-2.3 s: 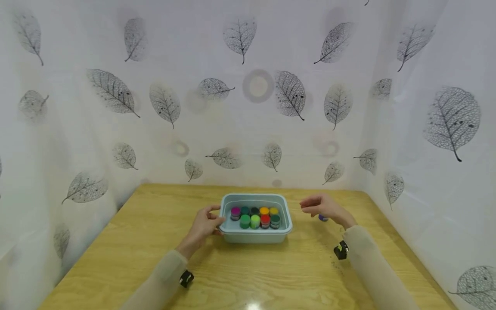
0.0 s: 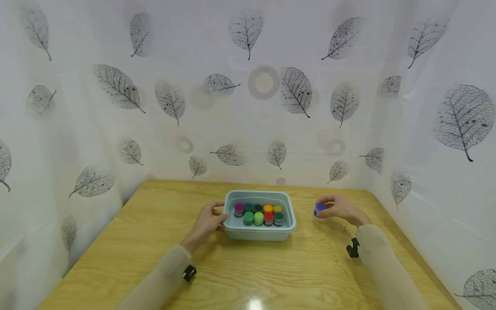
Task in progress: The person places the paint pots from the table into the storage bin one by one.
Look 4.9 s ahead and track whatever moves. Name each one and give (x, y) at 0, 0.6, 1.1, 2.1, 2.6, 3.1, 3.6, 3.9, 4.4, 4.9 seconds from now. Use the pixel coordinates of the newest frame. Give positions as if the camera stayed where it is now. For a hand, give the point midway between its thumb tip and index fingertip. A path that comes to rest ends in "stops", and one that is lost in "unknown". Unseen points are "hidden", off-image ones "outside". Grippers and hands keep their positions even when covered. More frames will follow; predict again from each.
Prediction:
small paint pot with blue lid: (319, 211) (308, 208) (299, 201) (277, 204) (265, 207) (248, 216) (243, 217) (240, 217) stops
right hand: (318, 210) (305, 208) (296, 200) (274, 204) (260, 206) (242, 216) (238, 217) stops

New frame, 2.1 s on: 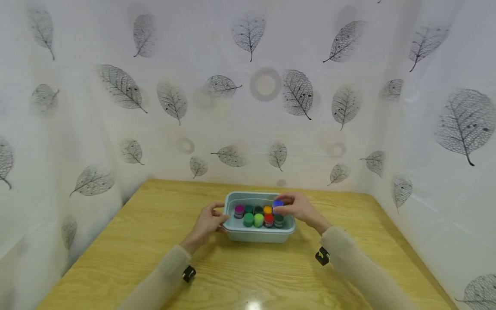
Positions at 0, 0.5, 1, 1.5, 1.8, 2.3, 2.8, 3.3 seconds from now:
small paint pot with blue lid: (277, 206) (265, 208) (248, 217) (243, 218) (240, 219) stops
right hand: (274, 206) (260, 208) (242, 217) (238, 218) stops

